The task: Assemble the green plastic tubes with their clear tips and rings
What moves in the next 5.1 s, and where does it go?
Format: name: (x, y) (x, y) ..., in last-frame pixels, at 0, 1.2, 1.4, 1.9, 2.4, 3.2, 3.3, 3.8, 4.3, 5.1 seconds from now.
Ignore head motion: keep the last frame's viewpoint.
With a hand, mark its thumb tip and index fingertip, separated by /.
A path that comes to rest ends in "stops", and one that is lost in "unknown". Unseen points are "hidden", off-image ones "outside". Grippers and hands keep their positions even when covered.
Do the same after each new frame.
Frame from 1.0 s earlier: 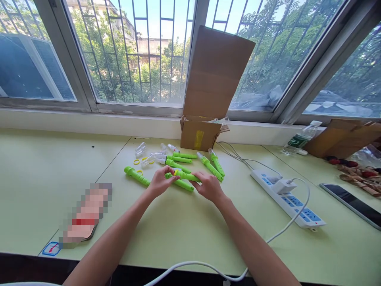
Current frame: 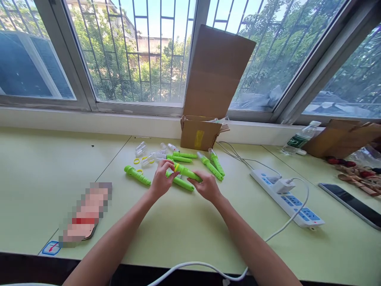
yellow plastic ring: (176, 168) (176, 165) (175, 164) (174, 165) (181, 158) (175, 167) stops

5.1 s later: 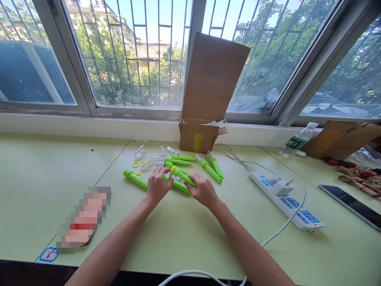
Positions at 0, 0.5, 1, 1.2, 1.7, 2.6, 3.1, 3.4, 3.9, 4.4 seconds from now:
right hand: (187, 184)/(186, 178) (186, 185)/(183, 176) (185, 185)/(181, 175) (183, 185)/(180, 174) (184, 184)/(182, 173) (188, 183)/(184, 174) (188, 185)/(182, 173) (188, 184)/(181, 172) (191, 183)/(184, 171) (195, 181)/(186, 173)

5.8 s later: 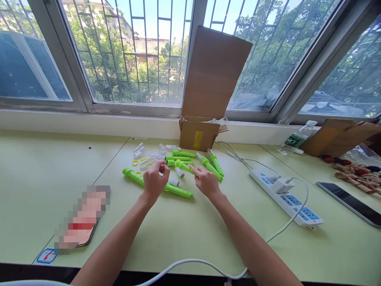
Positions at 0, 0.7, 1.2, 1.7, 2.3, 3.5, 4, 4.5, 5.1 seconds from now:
green plastic tube: (187, 168) (195, 166) (191, 169) (187, 174) (186, 175) (186, 173) (186, 172) (189, 168) (187, 173)
green plastic tube: (177, 191) (184, 197) (178, 179) (178, 188) stops
yellow plastic ring: (177, 163) (185, 159) (180, 162) (176, 170) (174, 171) (175, 169) (175, 168) (179, 162) (176, 166)
left hand: (163, 166)/(165, 164) (190, 206)/(184, 191) (180, 180)/(178, 177) (176, 170)/(175, 173) (178, 173)/(173, 174) (178, 172)/(173, 173) (175, 171)/(173, 173) (174, 169)/(173, 169) (172, 172)/(175, 170)
right hand: (199, 174)/(191, 164) (202, 175)/(197, 164) (196, 177)/(195, 170) (198, 180)/(191, 174) (190, 181)/(187, 173) (192, 178)/(188, 170) (193, 177)/(188, 170) (192, 176)/(192, 166) (191, 180)/(188, 170)

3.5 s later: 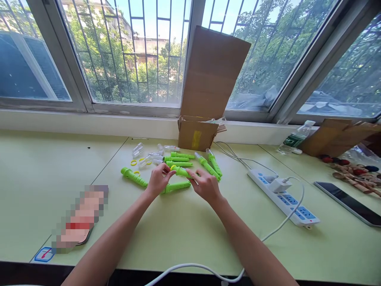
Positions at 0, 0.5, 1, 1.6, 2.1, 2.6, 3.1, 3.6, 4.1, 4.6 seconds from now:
yellow plastic ring: (173, 168) (173, 168) (178, 162) (174, 166) (174, 165) (173, 168) (170, 165) stops
left hand: (176, 172)/(171, 173) (173, 170)/(171, 173) (172, 169)/(171, 169) (171, 172)/(173, 170) (170, 171)/(172, 170) (169, 173)/(170, 174) (166, 171)/(167, 174) (170, 172)/(169, 176) (171, 171)/(169, 172) (168, 173)/(168, 174)

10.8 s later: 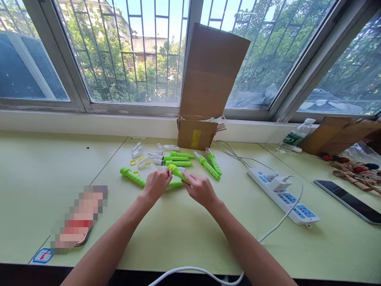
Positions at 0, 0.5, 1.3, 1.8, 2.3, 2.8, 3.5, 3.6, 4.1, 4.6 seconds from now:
left hand: (169, 173)/(167, 177) (166, 175)/(166, 177) (174, 180)/(174, 183) (171, 172)/(167, 175) (170, 175)/(169, 177) (171, 177)/(171, 177) (171, 172)/(169, 173) stops
right hand: (184, 182)/(181, 172) (183, 183)/(179, 174) (189, 180)/(183, 167) (185, 181)/(182, 170) (187, 180)/(181, 172) (187, 178)/(182, 169) (189, 180)/(184, 169) (190, 180)/(184, 169) stops

